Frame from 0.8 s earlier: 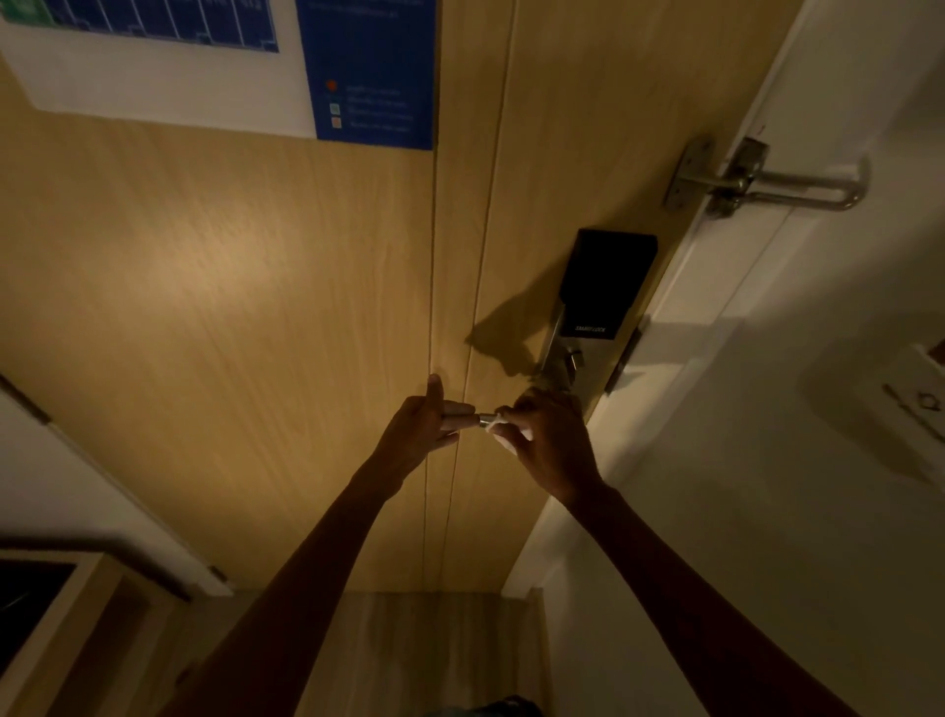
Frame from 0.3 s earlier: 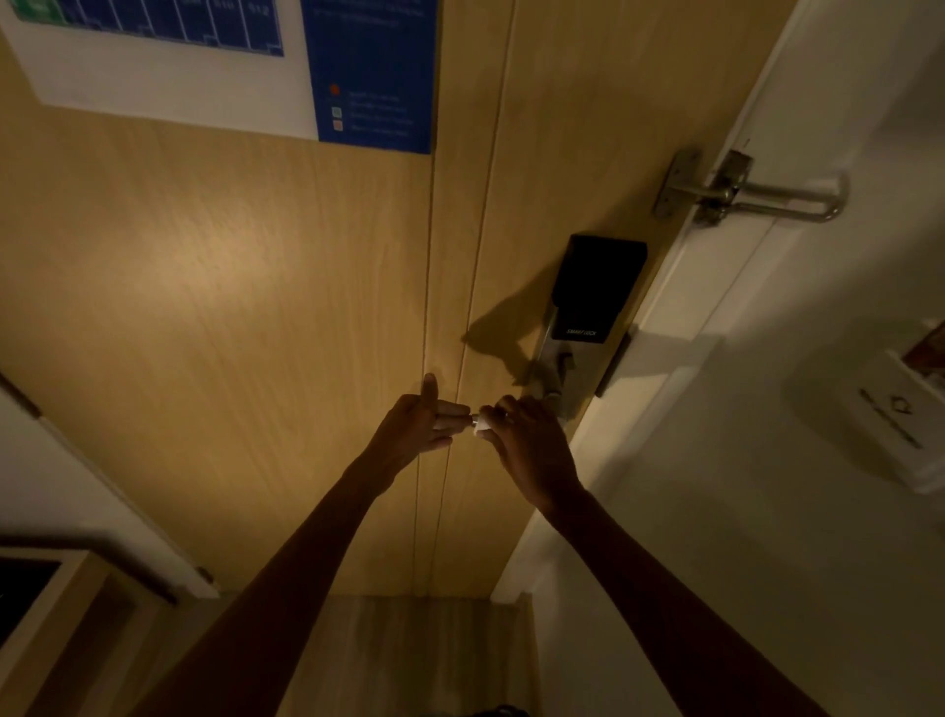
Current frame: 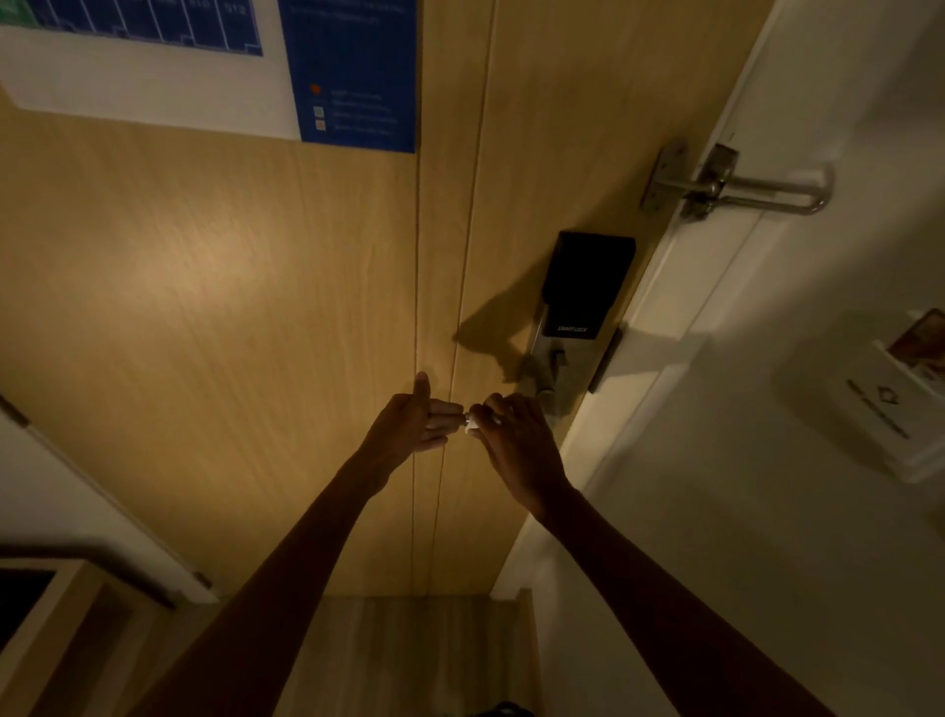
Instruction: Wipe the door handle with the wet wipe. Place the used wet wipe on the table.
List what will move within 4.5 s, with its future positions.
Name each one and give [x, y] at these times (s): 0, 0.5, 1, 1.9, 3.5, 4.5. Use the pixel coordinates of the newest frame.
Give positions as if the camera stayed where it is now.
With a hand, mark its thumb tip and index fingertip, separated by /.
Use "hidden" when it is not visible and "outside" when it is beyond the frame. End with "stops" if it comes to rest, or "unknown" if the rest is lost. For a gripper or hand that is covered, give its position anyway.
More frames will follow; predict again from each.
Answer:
white wet wipe: [472, 423] [501, 427] [572, 423] [548, 412] outside outside
left hand: [426, 375]/[461, 410] [424, 372]/[462, 409] [428, 378]/[463, 410] [432, 380]/[463, 410] outside outside
right hand: [475, 434]/[479, 416] [506, 437]/[505, 420] [577, 433]/[575, 416] [551, 428]/[542, 410] outside outside

